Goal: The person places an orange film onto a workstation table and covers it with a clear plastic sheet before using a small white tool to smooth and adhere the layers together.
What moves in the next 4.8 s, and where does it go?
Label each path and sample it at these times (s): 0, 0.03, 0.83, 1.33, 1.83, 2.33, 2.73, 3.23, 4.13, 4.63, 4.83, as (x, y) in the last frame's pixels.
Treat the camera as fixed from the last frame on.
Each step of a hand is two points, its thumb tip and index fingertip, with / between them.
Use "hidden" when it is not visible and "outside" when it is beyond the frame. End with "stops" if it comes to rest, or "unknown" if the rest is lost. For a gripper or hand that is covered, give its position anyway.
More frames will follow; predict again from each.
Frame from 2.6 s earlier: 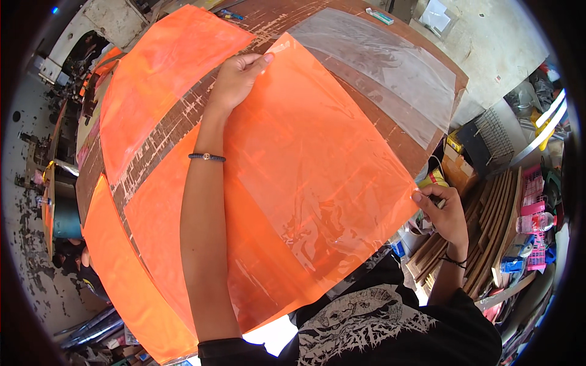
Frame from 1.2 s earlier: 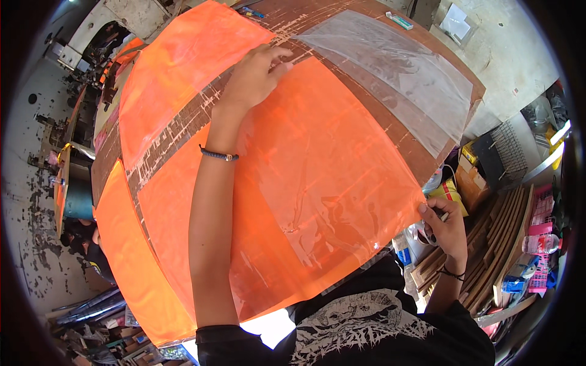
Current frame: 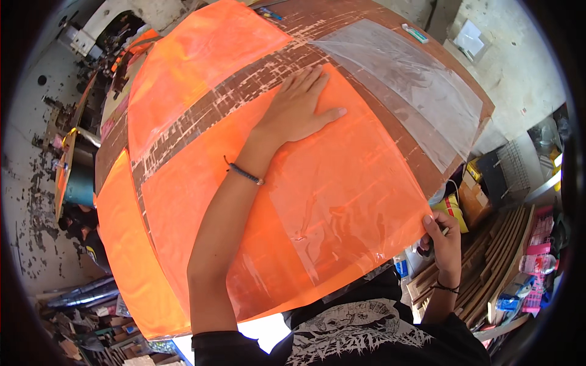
orange fabric sheet: (279, 192) (279, 195) (269, 200) (276, 197) (277, 191) (279, 186) (280, 181) (282, 180) (281, 184) (276, 187) (274, 188)
clear plastic sheet: (343, 178) (343, 179) (343, 183) (346, 183) (344, 173) (340, 172) (340, 166) (342, 166) (335, 164) (331, 162) (329, 162)
small white stapler and snips: (443, 229) (444, 229) (448, 228) (458, 223) (441, 147) (417, 91) stops
left hand: (340, 110)/(322, 69) (341, 110)/(323, 69) (343, 102)/(318, 62) (317, 69)/(312, 70) (313, 58)/(316, 65) (326, 66)/(316, 76) (325, 62)/(314, 77) (328, 59)/(313, 77) (277, 94)/(272, 92) (252, 111)/(247, 108) (253, 110)/(248, 108)
right hand: (423, 213)/(421, 225) (425, 213)/(423, 226) (432, 209)/(429, 218) (437, 222)/(440, 212) (400, 84)/(409, 74) (340, 70)/(343, 72) (338, 75)/(342, 84) (341, 73)/(341, 83) (346, 69)/(342, 73) stops

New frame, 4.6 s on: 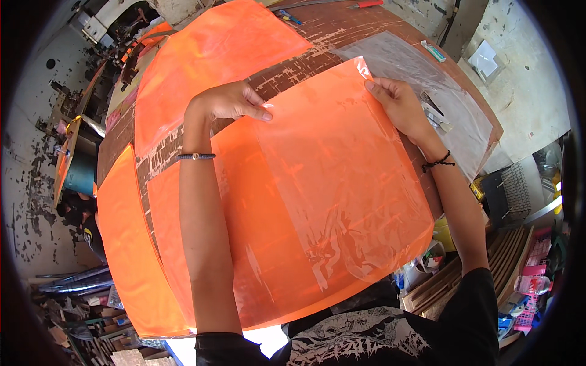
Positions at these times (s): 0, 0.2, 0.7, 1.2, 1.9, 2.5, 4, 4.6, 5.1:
orange fabric sheet: (286, 197) (284, 198) (290, 192) (297, 194) (303, 199) (309, 198) (296, 203) (304, 208) (309, 209)
clear plastic sheet: (343, 176) (342, 176) (347, 176) (349, 185) (351, 190) (357, 191) (348, 190) (350, 196) (354, 199)
left hand: (267, 117)/(261, 113) (269, 116)/(263, 113) (307, 92)/(292, 102) (333, 72)/(323, 81) (330, 65)/(320, 75) (331, 66)/(325, 74) (299, 93)/(295, 88) (293, 93)/(286, 93) (294, 93)/(289, 93)
right hand: (368, 82)/(362, 85) (368, 82)/(362, 86) (367, 84)/(362, 85) (366, 90)/(363, 95) (420, 209)/(437, 217) (427, 231)/(424, 233) (428, 234)/(422, 234) (435, 238)/(428, 238) (439, 246)/(433, 241)

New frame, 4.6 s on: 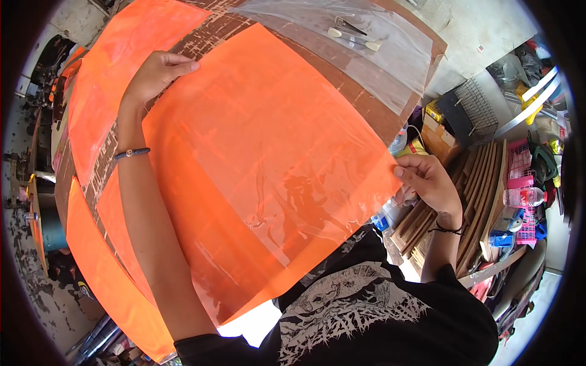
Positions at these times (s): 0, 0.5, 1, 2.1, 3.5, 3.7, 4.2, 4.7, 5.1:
orange fabric sheet: (238, 174) (243, 173) (240, 173) (235, 178) (235, 188) (237, 191) (240, 182) (232, 177) (229, 175)
left hand: (198, 63)/(195, 66) (199, 62)/(196, 65) (198, 61)/(197, 64) (200, 61)/(197, 63) (188, 75)/(186, 75) (188, 72)/(186, 73) (188, 72)/(183, 74) (194, 68)/(187, 77) (209, 63)/(201, 70)
right hand: (397, 167)/(390, 169) (405, 175)/(397, 171) (403, 178)/(398, 172) (402, 178)/(399, 172) (403, 176)/(400, 169) (404, 175)/(399, 168) (407, 173)/(402, 167) (374, 36)/(380, 26) (342, 34)/(352, 20)

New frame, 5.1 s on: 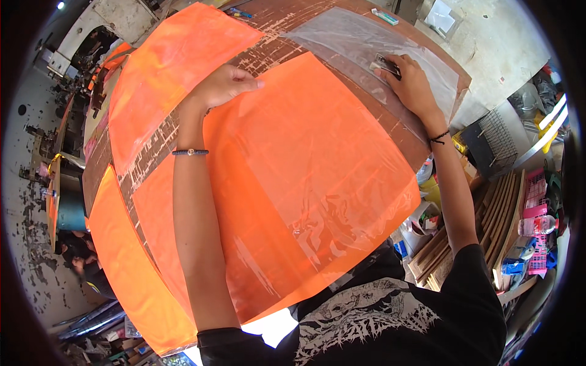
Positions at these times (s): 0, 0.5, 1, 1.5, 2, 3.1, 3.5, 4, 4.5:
orange fabric sheet: (270, 188) (275, 185) (293, 189) (291, 191) (284, 194) (287, 197) (290, 203) (289, 205) (290, 210)
clear plastic sheet: (322, 160) (320, 164) (330, 171) (328, 174) (327, 176) (331, 178) (330, 188) (328, 189) (328, 195)
small white stapler and snips: (386, 67) (472, 140) (436, 187) (443, 189) (446, 191) (433, 230) (392, 263) stops
left hand: (263, 83)/(254, 88) (254, 79)/(252, 82) (244, 73)/(243, 80) (335, 362)/(346, 332) (387, 261)/(387, 243) (374, 240)/(380, 241) (369, 246)/(378, 251) (375, 249)/(383, 254) (376, 247)/(384, 251)
right hand: (380, 69)/(388, 56) (454, 135)/(450, 132) (416, 194)/(423, 186) (417, 198)/(428, 192) (420, 197)/(432, 190) (440, 216)/(420, 221) (398, 251)/(383, 253) (397, 248)/(385, 250) (391, 246)/(381, 247)

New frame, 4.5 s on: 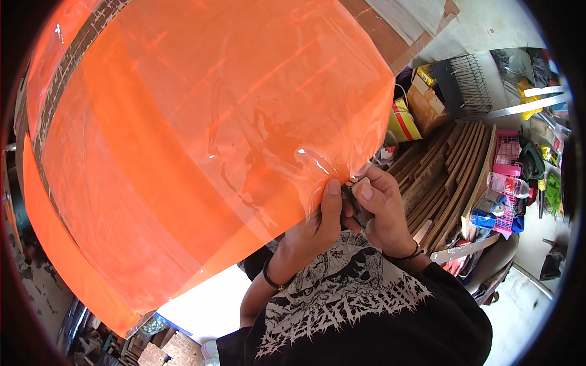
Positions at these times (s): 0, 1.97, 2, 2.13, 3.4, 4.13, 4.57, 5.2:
orange fabric sheet: (201, 128) (187, 142) (185, 145) (180, 152) (159, 155) (147, 131) (147, 123) hidden
clear plastic sheet: (258, 101) (274, 85) (269, 86) (265, 84) (241, 146) (224, 96) (238, 93) (171, 91)
small white stapler and snips: (359, 199) (428, 64) (423, 54) (403, 24) (407, 139) outside outside hidden
left hand: (334, 179)/(346, 185) (338, 219)/(334, 201) (334, 222)/(330, 204) (308, 240)/(307, 220) (94, 313)/(86, 277) (128, 310)/(108, 267) (122, 280)/(111, 247) unknown
right hand: (359, 181)/(342, 180) (394, 69)/(400, 49) (388, 62)/(393, 43) (370, 35)/(373, 21) (365, 128)/(385, 112) outside outside unknown

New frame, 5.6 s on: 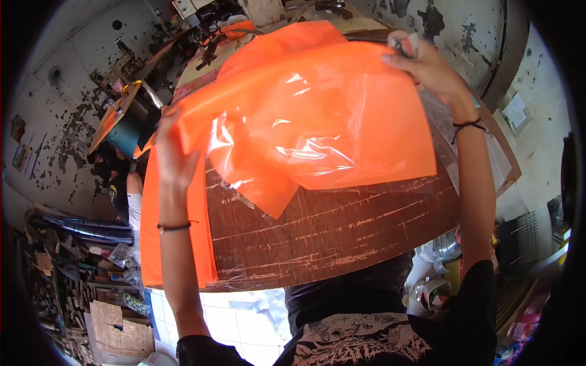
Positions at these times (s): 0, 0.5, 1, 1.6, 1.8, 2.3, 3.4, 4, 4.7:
orange fabric sheet: (307, 124) (318, 155) (326, 209) (312, 192) (324, 212) (320, 218) (309, 176) (325, 192) (327, 201)
clear plastic sheet: (334, 181) (314, 169) (338, 238) (331, 239) (339, 261) (334, 268) (328, 248) (333, 241) (332, 243)
small white stapler and snips: (406, 45) (394, 95) (403, 108) (437, 96) (428, 115) (409, 107) (405, 68) (387, 96) (452, 263)
left hand: (178, 110)/(191, 100) (241, 153)/(247, 146) (248, 258)/(250, 240) (271, 282)/(261, 255) (278, 292)/(270, 267) (267, 304)/(256, 271) (268, 266)/(255, 233) (268, 246)/(247, 210) (273, 305)/(273, 291)
right hand: (388, 54)/(394, 46) (379, 103)/(387, 99) (384, 116)/(392, 115) (399, 90)/(412, 90) (408, 108)/(413, 109) (389, 89)/(395, 101) (379, 68)/(391, 62) (378, 106)/(385, 98) (441, 257)/(448, 250)

